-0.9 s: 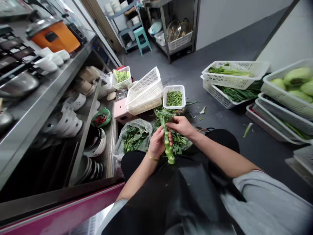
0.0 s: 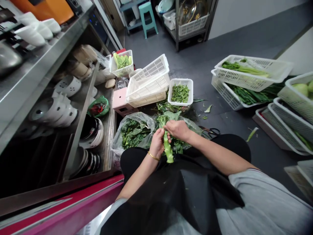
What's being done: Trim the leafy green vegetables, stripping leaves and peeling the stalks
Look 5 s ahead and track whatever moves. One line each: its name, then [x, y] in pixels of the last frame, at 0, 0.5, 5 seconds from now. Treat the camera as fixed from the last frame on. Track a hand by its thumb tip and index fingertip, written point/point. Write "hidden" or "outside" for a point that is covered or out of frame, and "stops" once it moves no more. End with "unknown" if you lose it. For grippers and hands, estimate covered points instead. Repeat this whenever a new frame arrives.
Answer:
left hand: [165, 128]/[163, 131] [164, 131]/[162, 134] [119, 116]/[125, 116]
right hand: [163, 131]/[166, 133] [162, 139]/[166, 140] [178, 124]/[179, 125]

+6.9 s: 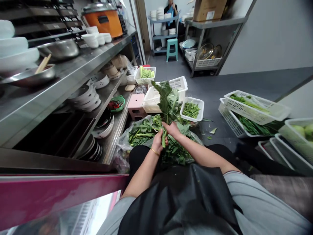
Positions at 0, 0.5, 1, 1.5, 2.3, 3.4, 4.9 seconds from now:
thick green vegetable stalk: [164, 133] [158, 135] [153, 133] [166, 135] [169, 134] [171, 143] [174, 144]
bunch of large green leaves: [168, 104] [161, 114] [201, 117] [178, 133] hidden hidden hidden
right hand: [162, 124]/[162, 125] [163, 130]/[162, 129] [184, 134]/[183, 135] [185, 134]/[186, 135] [173, 130]/[177, 136] [173, 133]/[175, 137] [171, 131]/[173, 135]

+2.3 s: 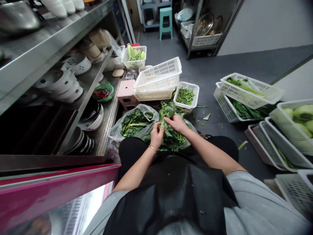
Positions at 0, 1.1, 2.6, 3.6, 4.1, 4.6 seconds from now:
thick green vegetable stalk: [161, 124] [163, 133] [165, 134] [163, 130] [224, 126] hidden
clear plastic bag of stripped leaves: [175, 134] [175, 134] [175, 134] [175, 134] [175, 134] [183, 128]
left hand: [163, 125]/[160, 124] [162, 125]/[166, 128] [167, 126]/[166, 130] [166, 123]/[167, 123] [179, 124]/[177, 123] [169, 134]/[165, 134]
right hand: [165, 119]/[169, 125] [164, 122]/[167, 127] [163, 120]/[165, 125] [181, 100]/[184, 99] [223, 130]/[220, 129] unknown

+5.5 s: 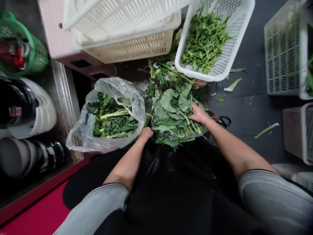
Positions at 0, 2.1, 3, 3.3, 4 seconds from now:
clear plastic bag of stripped leaves: [177, 119] [177, 123] [175, 120] [172, 121] [174, 133]
right hand: [187, 116]/[186, 105] [179, 124]/[177, 115] [156, 128]/[156, 125] [158, 125]/[156, 117] [200, 137]/[196, 133]

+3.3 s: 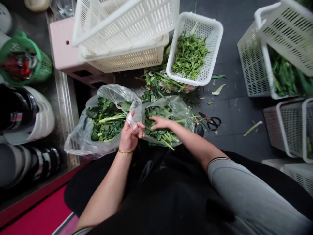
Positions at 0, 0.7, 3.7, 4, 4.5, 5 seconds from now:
clear plastic bag of stripped leaves: [166, 120] [168, 127] [171, 121] [173, 125] [176, 127] [181, 127]
left hand: [138, 126]/[135, 111] [133, 128]/[132, 117] [151, 161]/[153, 161] [172, 131]/[175, 130] [180, 139]/[187, 136] [100, 120]/[100, 117]
right hand: [154, 126]/[152, 118] [192, 134]/[189, 130] [190, 125]/[192, 121] [216, 151]/[218, 152] [217, 153]/[218, 153] [201, 145]/[196, 143]

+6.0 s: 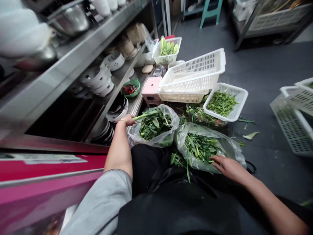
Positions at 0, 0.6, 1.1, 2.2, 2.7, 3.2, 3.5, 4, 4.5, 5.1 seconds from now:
thick green vegetable stalk: [143, 116] [171, 135] [162, 132] [174, 147] [177, 144] [176, 155] [171, 150] [174, 154] [174, 156] [172, 160]
bunch of large green leaves: hidden [220, 115] hidden [221, 134] [221, 121] [222, 118] [255, 142] [228, 133] [226, 124] [222, 130]
left hand: [137, 125]/[136, 123] [173, 132]/[174, 137] [172, 145]/[168, 140] [169, 141]/[178, 150] [181, 145]/[179, 147] [174, 143]/[181, 153] [169, 139]/[175, 148] [173, 145]/[176, 151] [171, 145]/[177, 155] [171, 142]/[175, 150]
right hand: [213, 162]/[210, 160] [183, 140]/[184, 142] unknown

